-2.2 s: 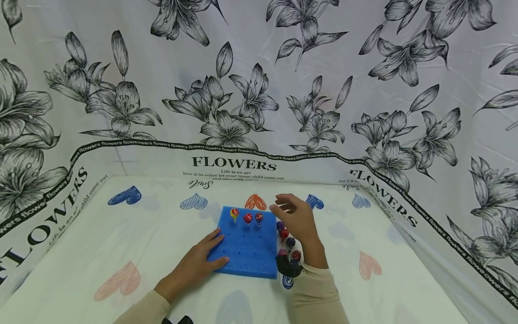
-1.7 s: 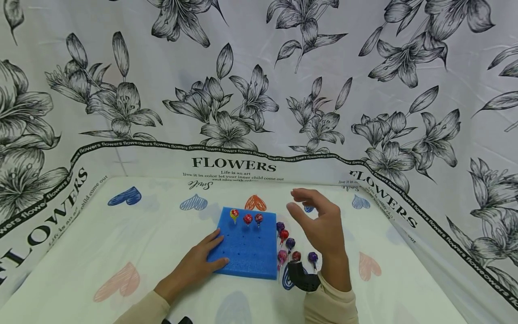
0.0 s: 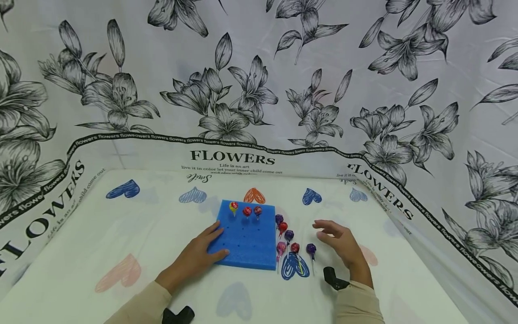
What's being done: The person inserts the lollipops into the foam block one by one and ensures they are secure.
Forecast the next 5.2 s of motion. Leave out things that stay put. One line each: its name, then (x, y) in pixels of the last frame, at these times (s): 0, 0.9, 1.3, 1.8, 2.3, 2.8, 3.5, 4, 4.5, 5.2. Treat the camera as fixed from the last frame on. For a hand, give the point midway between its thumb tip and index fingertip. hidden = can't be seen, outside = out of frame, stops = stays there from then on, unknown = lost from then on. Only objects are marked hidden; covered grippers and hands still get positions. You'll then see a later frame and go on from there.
purple lollipop: (311, 249) (314, 242) (319, 234) (328, 220) (339, 209) (353, 200) (354, 198) (359, 209) (337, 207) (299, 190)
right hand: (311, 230) (304, 241) (310, 231) (317, 219) (331, 207) (346, 196) (347, 199) (352, 208) (328, 204) (292, 191)

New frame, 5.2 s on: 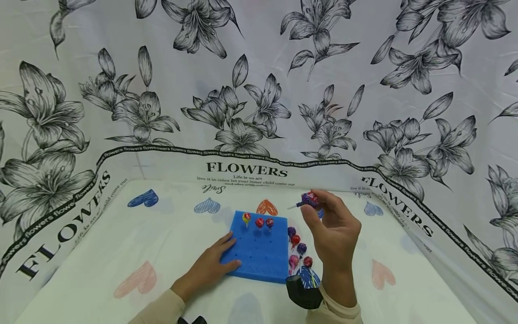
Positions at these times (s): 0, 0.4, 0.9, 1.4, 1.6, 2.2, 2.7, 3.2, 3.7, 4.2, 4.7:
purple lollipop: (309, 199) (292, 198) (277, 196) (256, 206) (250, 210) (246, 220) (244, 223) (244, 225) stops
right hand: (303, 201) (286, 197) (269, 195) (247, 206) (242, 210) (235, 220) (234, 224) (234, 226) (232, 230) (235, 228) (252, 215)

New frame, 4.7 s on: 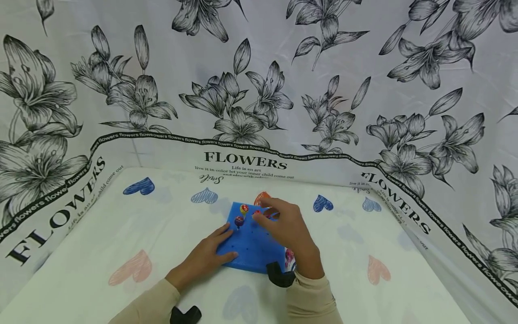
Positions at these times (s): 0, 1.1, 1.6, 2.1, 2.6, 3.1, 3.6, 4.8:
purple lollipop: (299, 242) (299, 242) (299, 242) (299, 242) (299, 242) (299, 242) (312, 224) (351, 203)
right hand: (250, 209) (334, 198) (339, 194) (309, 211) (296, 229) (292, 234) (304, 221) (346, 203)

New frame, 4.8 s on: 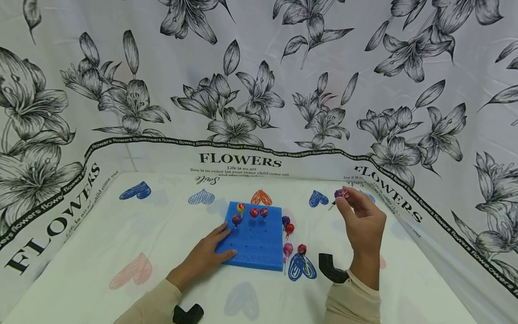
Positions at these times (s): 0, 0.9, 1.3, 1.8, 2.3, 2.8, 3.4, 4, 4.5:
purple lollipop: (342, 195) (325, 197) (304, 197) (287, 192) (266, 194) (257, 209) (254, 215) (251, 219) (251, 220)
right hand: (338, 195) (321, 199) (300, 199) (282, 192) (260, 195) (250, 208) (245, 215) (242, 220) (243, 220)

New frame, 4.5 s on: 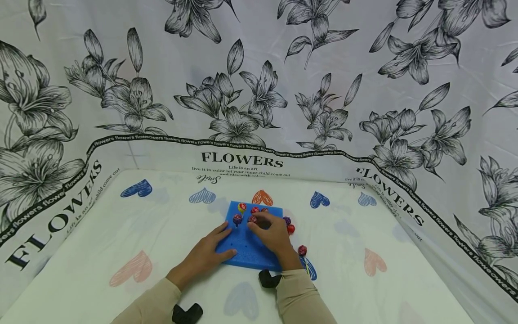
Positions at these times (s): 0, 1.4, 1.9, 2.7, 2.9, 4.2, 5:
dark red lollipop: (302, 250) (302, 250) (302, 250) (302, 250) (302, 250) (316, 228) (354, 205)
right hand: (244, 220) (290, 201) (325, 207) (305, 239) (301, 245) (309, 229) (349, 203)

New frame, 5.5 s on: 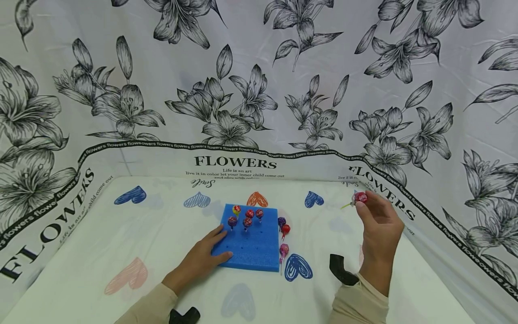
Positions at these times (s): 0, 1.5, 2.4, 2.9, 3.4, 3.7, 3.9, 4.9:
dark red lollipop: (360, 198) (340, 201) (291, 194) (278, 202) (272, 209) (267, 213) (266, 216) (263, 222)
right hand: (359, 198) (339, 203) (287, 196) (273, 203) (266, 209) (261, 213) (260, 216) (255, 224)

